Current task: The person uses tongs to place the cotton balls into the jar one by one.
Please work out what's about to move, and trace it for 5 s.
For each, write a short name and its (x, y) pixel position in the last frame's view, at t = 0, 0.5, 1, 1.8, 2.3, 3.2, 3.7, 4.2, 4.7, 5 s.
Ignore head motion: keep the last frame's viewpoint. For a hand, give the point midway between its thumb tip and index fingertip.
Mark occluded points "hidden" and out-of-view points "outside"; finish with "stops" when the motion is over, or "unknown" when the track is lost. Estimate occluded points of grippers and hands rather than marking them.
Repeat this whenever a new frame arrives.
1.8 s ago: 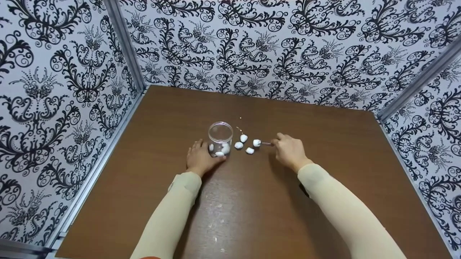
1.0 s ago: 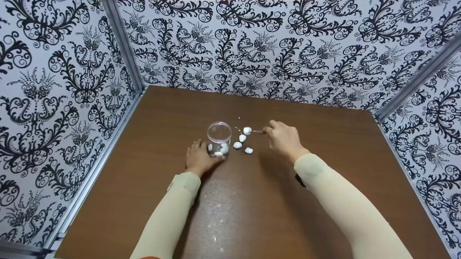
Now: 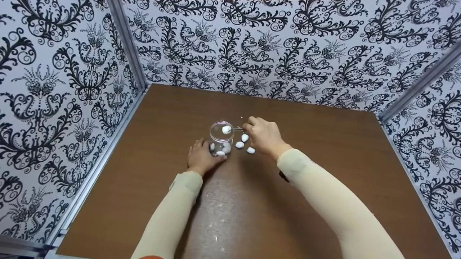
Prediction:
small metal tongs: (237, 129) (245, 128) (266, 137) (270, 149) (267, 148) (261, 150) (260, 150) (260, 149) (263, 148) (264, 149)
right hand: (249, 132) (257, 130) (275, 139) (278, 152) (275, 151) stops

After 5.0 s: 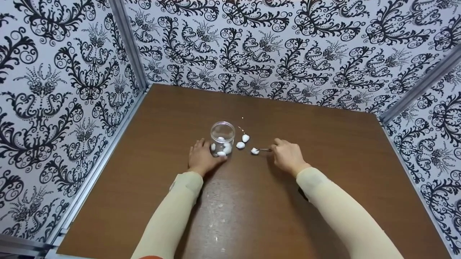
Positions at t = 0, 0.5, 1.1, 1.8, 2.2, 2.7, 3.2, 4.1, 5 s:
small metal tongs: (265, 150) (264, 151) (265, 148) (259, 131) (248, 124) (238, 130) (238, 131) (253, 130) (258, 139)
white cotton ball: (255, 151) (254, 151) (255, 150) (249, 132) (238, 125) (228, 131) (228, 133) hidden hidden
right hand: (274, 152) (274, 153) (275, 151) (272, 133) (260, 126) (250, 132) (251, 133) (263, 132) (269, 142)

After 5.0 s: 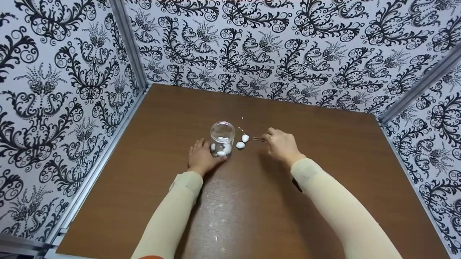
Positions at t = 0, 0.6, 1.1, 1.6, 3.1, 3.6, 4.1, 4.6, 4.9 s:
small metal tongs: (258, 139) (255, 143) (250, 143) (250, 145) (257, 141) (259, 134) (255, 126) (240, 125) (237, 128)
white cotton ball: (240, 145) (240, 145) (240, 145) (240, 146) (248, 143) (249, 135) (244, 127) (229, 126) (226, 131)
right hand: (268, 142) (264, 145) (260, 145) (258, 148) (268, 145) (271, 137) (267, 129) (253, 127) (249, 131)

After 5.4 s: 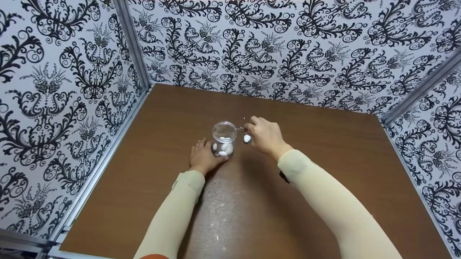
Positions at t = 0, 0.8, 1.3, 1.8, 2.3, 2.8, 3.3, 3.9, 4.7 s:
small metal tongs: (240, 129) (255, 129) (260, 133) (262, 136) (261, 136) stops
right hand: (250, 132) (265, 131) (270, 136) (271, 140) stops

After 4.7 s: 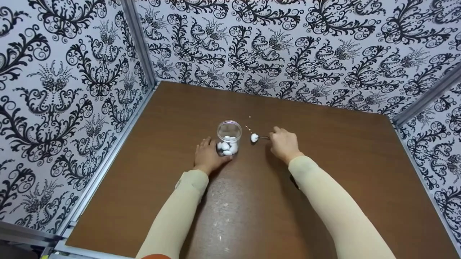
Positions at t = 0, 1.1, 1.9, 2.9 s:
small metal tongs: (264, 137) (260, 127) (245, 130) (270, 136)
white cotton ball: (254, 137) (249, 127) (235, 130) hidden
right hand: (275, 143) (271, 130) (259, 132) (278, 141)

